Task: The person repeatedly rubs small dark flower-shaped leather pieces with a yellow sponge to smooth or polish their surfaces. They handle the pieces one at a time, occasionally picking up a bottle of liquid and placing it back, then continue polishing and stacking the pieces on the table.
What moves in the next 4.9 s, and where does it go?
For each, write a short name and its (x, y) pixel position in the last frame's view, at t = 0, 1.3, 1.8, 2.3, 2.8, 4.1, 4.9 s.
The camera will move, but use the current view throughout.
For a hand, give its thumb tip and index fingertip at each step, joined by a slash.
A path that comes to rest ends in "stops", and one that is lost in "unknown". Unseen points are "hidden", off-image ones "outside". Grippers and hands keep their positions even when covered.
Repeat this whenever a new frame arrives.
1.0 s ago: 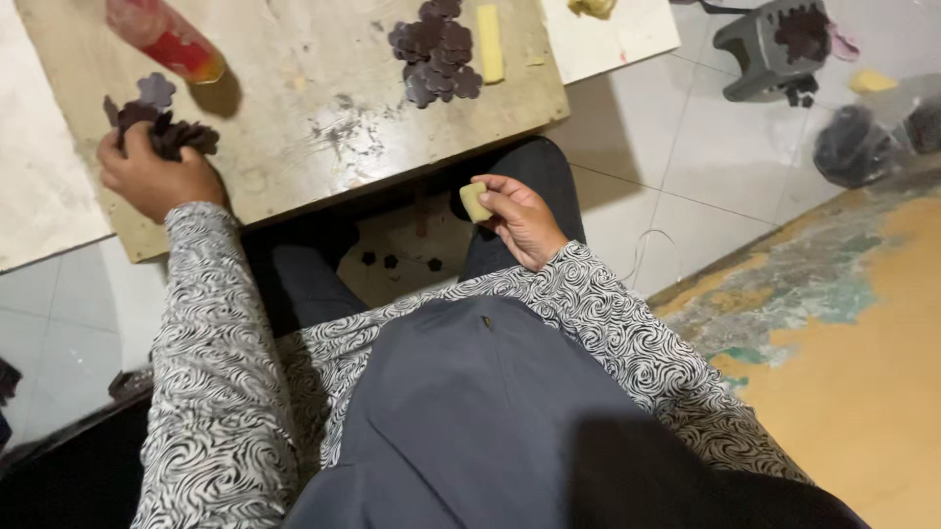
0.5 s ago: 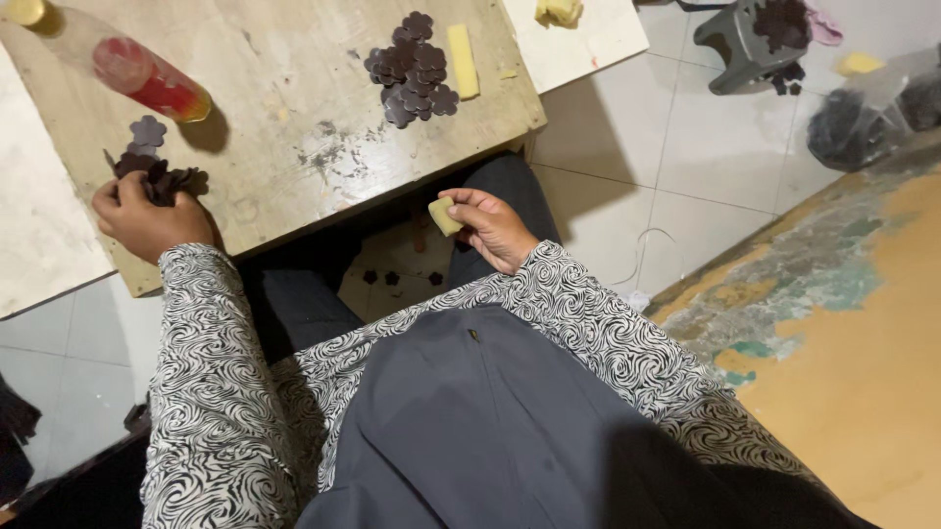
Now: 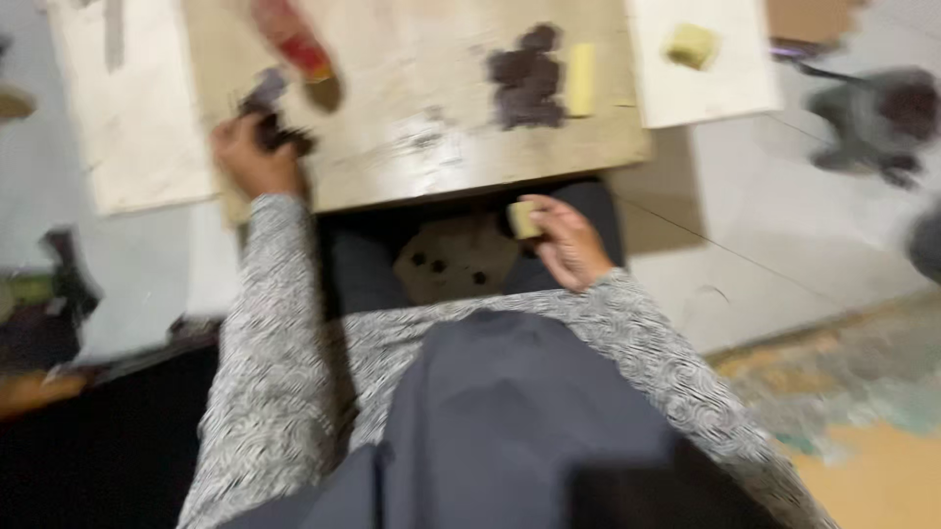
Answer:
large bunch of dark leather flowers: (273, 131) outside outside outside outside stops
small bunch of dark leather flowers: (269, 85) (269, 85) (269, 85) (269, 85) (269, 85) (269, 85) (272, 117)
small folded yellow sponge: (523, 220) (503, 231) (503, 233) (503, 235) (502, 237) (524, 222) (509, 220)
left hand: (286, 141)/(265, 109) (472, 17)/outside outside (703, 27)/outside (662, 40)/outside (380, 126)/(287, 100) (290, 93)/(256, 100)
right hand: (533, 212)/(525, 197) (513, 224)/(504, 210) (509, 239)/(498, 226) (508, 244)/(496, 232) (514, 240)/(501, 221) (535, 214)/(523, 200) (518, 210)/(506, 195)

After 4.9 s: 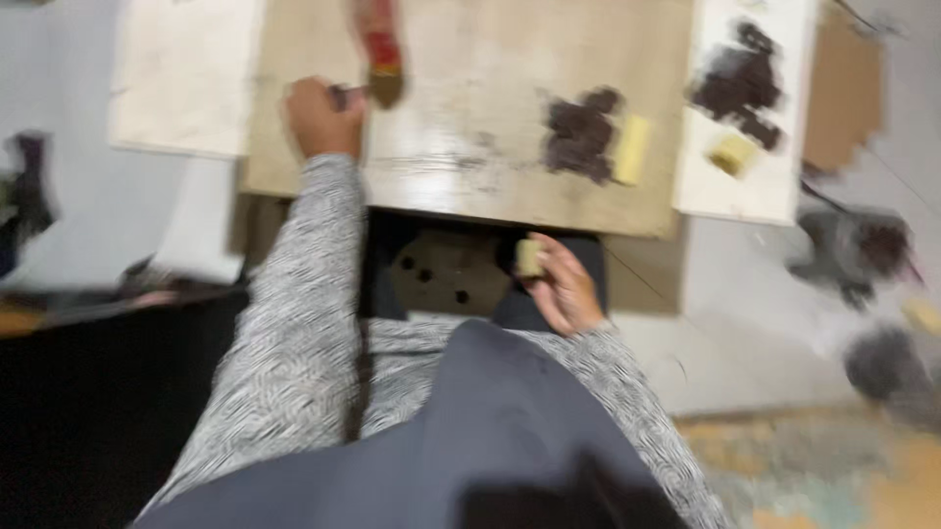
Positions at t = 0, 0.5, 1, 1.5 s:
small folded yellow sponge: (529, 259) (518, 258) (512, 258) (509, 258)
left hand: (363, 82)/(330, 79) (353, 103)/(335, 99) (353, 104)/(340, 94) (355, 100)/(335, 88)
right hand: (541, 252)/(533, 234) (530, 251)/(521, 235) stops

